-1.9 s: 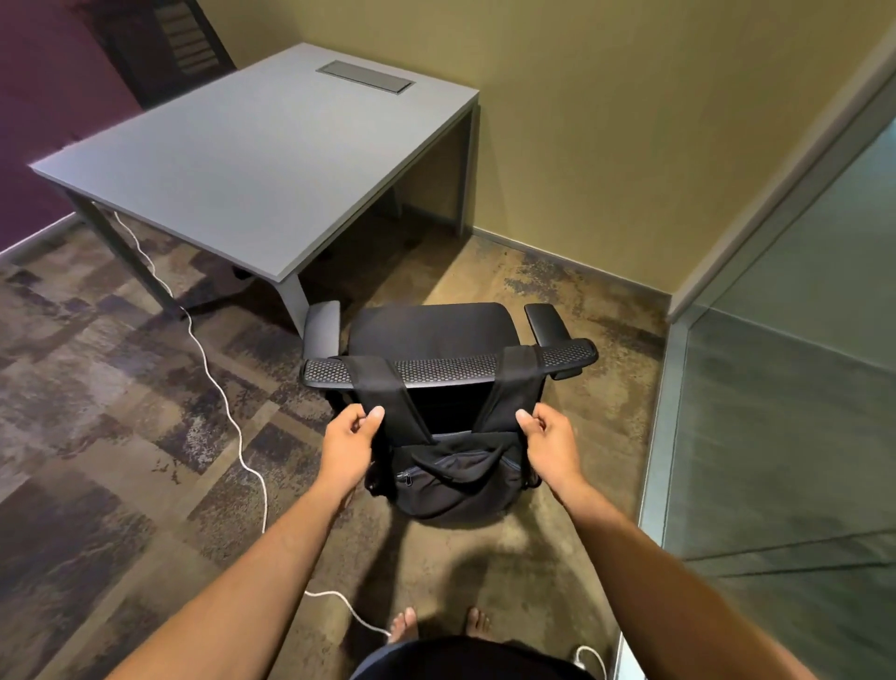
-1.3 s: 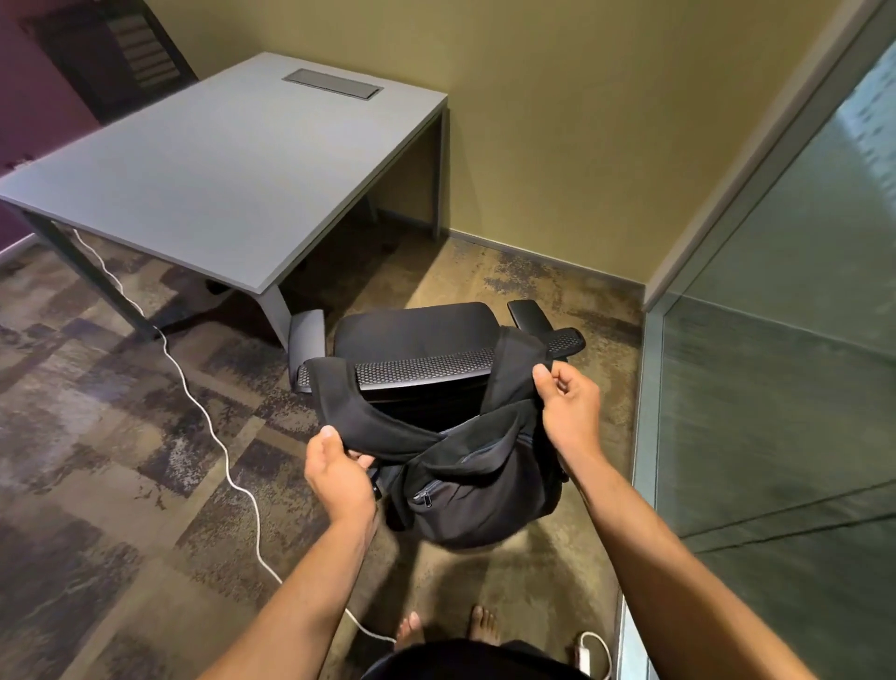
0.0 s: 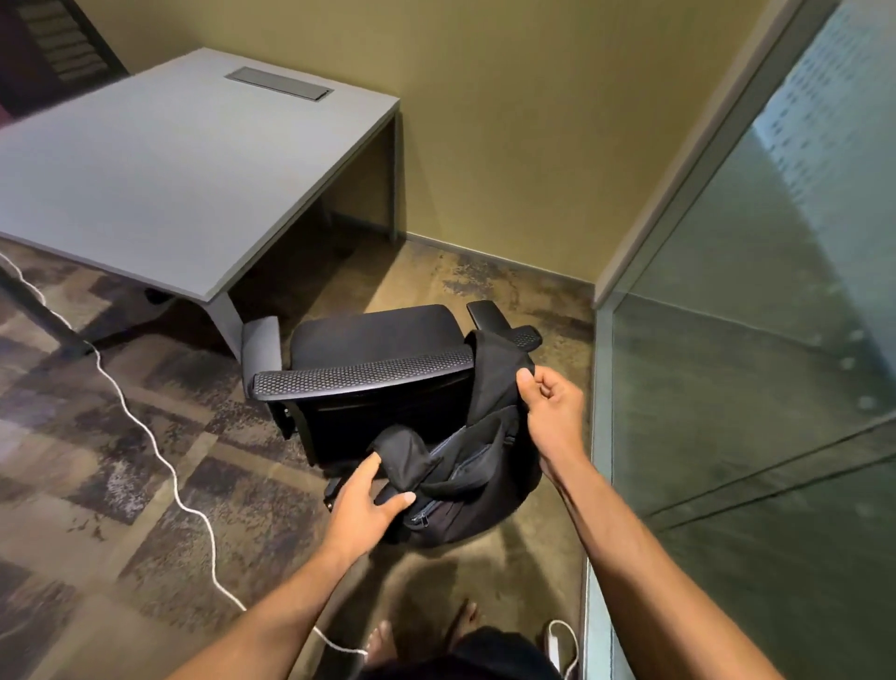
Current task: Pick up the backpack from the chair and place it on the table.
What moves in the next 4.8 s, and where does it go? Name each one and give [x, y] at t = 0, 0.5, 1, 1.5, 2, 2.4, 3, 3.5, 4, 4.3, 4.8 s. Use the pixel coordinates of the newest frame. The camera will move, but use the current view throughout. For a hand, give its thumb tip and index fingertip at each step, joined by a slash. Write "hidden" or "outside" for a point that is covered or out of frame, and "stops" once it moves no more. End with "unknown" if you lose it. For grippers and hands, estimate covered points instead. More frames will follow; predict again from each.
black backpack: [459, 474] [554, 454] [626, 423] [654, 340] [641, 251] [611, 217] [543, 153] [482, 113] [438, 73] [409, 44] [359, 23]
left hand: [408, 496]/[389, 457] [507, 427]/[496, 434] [608, 361]/[598, 365] [654, 262]/[656, 262] [631, 181]/[641, 172] [600, 151]/[599, 149] [524, 101]/[529, 90] [462, 55]/[462, 50] [413, 11]/[413, 4] outside outside
right hand: [518, 372]/[528, 404] [648, 340]/[641, 365] [755, 323]/[745, 344] [748, 290]/[750, 284] [727, 192]/[728, 188] [676, 148]/[676, 147] [581, 89]/[584, 84] [509, 43]/[512, 44] outside outside outside

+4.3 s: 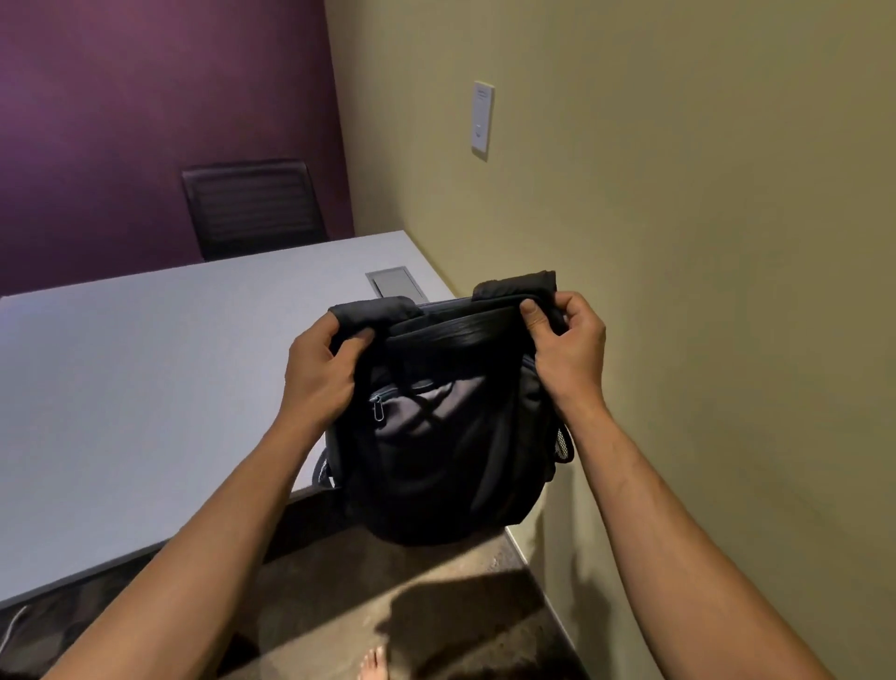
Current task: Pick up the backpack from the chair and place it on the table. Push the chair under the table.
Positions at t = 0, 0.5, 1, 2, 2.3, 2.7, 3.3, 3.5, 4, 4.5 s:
black backpack: [444, 418] [419, 329] [437, 303] [473, 307] [475, 302] [483, 303] [483, 303] [483, 303] hidden hidden
left hand: [366, 332]/[381, 314] [362, 219]/[375, 208] [412, 181]/[426, 176] [470, 197]/[463, 188] [459, 217]/[453, 200] [380, 257]/[366, 243] [186, 355]/[155, 348] [134, 407]/[89, 407] [19, 614]/outside outside
right hand: [523, 300]/[532, 305] [486, 211]/[494, 224] [501, 193]/[503, 204] [530, 221]/[551, 218] [511, 233]/[539, 221] [420, 270]/[434, 253] [270, 324]/[283, 299] [218, 351]/[225, 325] [92, 502]/[73, 469] outside

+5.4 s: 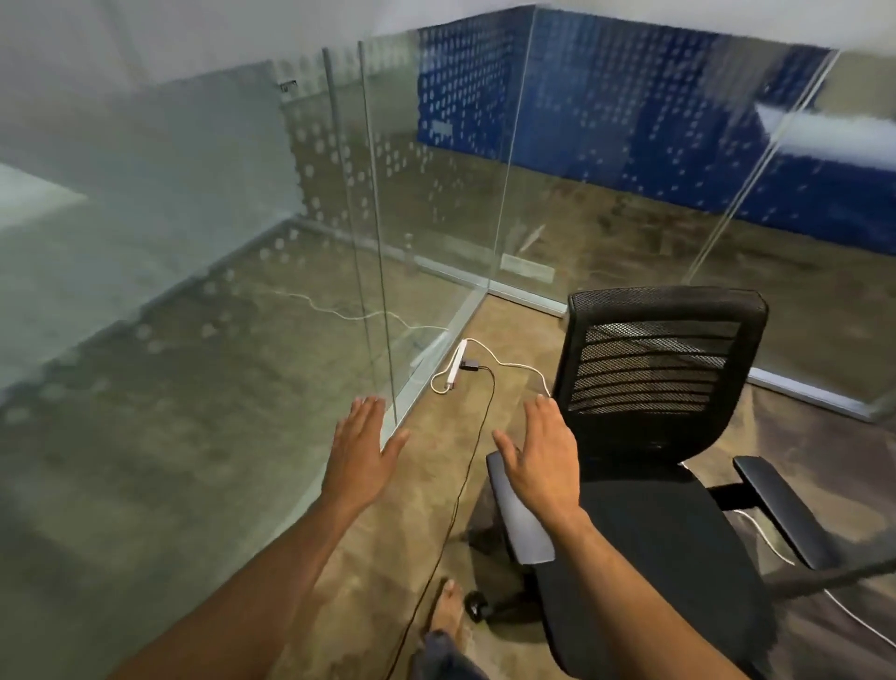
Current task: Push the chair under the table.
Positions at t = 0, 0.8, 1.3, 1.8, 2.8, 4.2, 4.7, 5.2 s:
black mesh-back office chair with armrests: [651, 484] [651, 484] [651, 484] [651, 484] [651, 484] [651, 484] [622, 468] [623, 470]
left hand: [401, 427]/[377, 396] [405, 299]/[385, 278] [431, 255]/[420, 235] [458, 233]/[451, 218] [604, 217]/[609, 204] [713, 274]/[749, 293] [715, 296]/[726, 318] [726, 300]/[720, 313]
right hand: [496, 429]/[527, 402] [473, 298]/[498, 279] [474, 254]/[503, 244] [497, 240]/[523, 233] [640, 223]/[674, 224] [678, 290]/[689, 324] [646, 288]/[615, 317] [632, 303]/[610, 316]

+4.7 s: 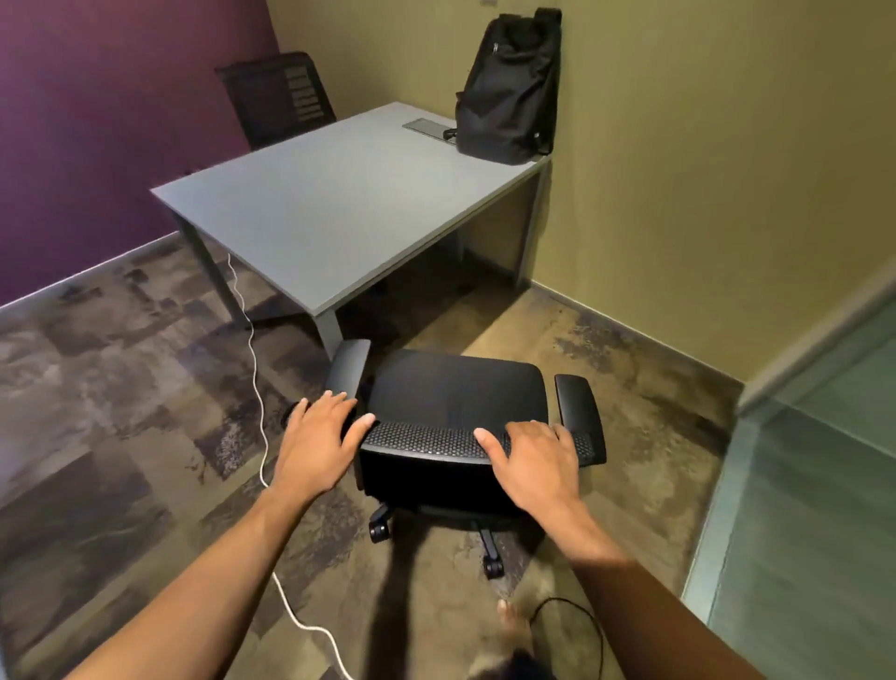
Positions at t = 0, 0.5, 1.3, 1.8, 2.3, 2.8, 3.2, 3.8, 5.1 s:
black mesh-back office chair with armrests: [451, 442] [448, 436] [460, 421] [477, 395] [502, 356] [517, 321] [517, 286] [517, 247] [529, 192]
left hand: [368, 415]/[356, 409] [367, 400]/[361, 415] [406, 381]/[395, 403] [436, 358]/[427, 380] [473, 321]/[463, 346] [484, 290]/[478, 315] [488, 259]/[484, 282] [494, 217]/[492, 240] [505, 178]/[512, 192]
right hand: [482, 429]/[512, 443] [508, 420]/[522, 443] [546, 390]/[560, 415] [570, 357]/[581, 379] [583, 309]/[590, 327] [584, 272]/[588, 289] [578, 237]/[585, 254] [564, 198]/[569, 212] [545, 151]/[549, 165]

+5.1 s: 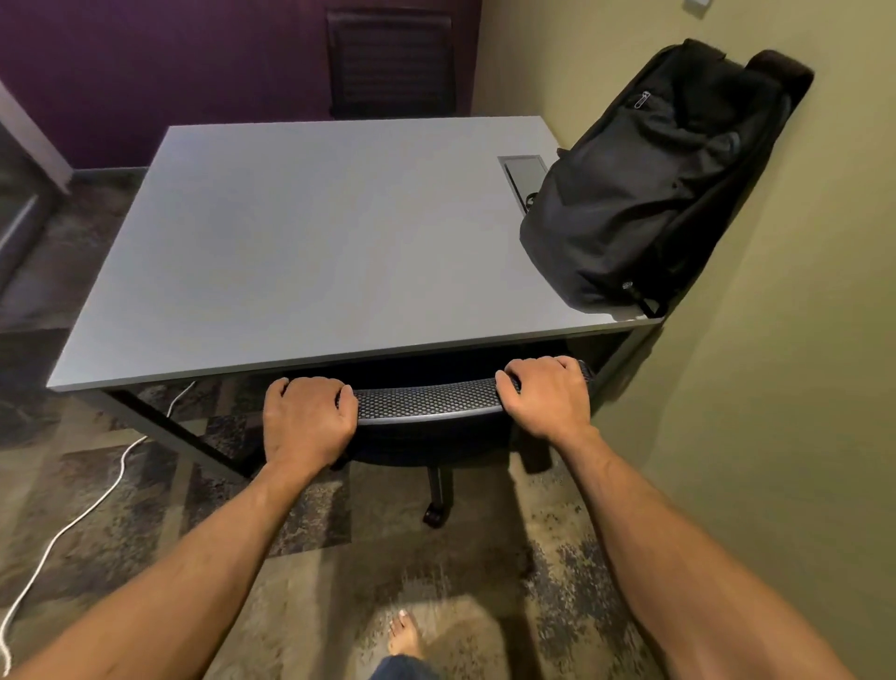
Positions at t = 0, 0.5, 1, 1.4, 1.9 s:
black mesh-back office chair with armrests: [427, 418] [436, 382] [429, 367] [433, 372] [439, 381]
left hand: [343, 388]/[335, 422] [357, 354]/[348, 388] [348, 340]/[343, 372] [354, 337]/[349, 371] [385, 328]/[353, 295]
right hand: [500, 368]/[512, 388] [508, 337]/[521, 358] [499, 326]/[513, 347] [499, 331]/[512, 355] [494, 315]/[516, 285]

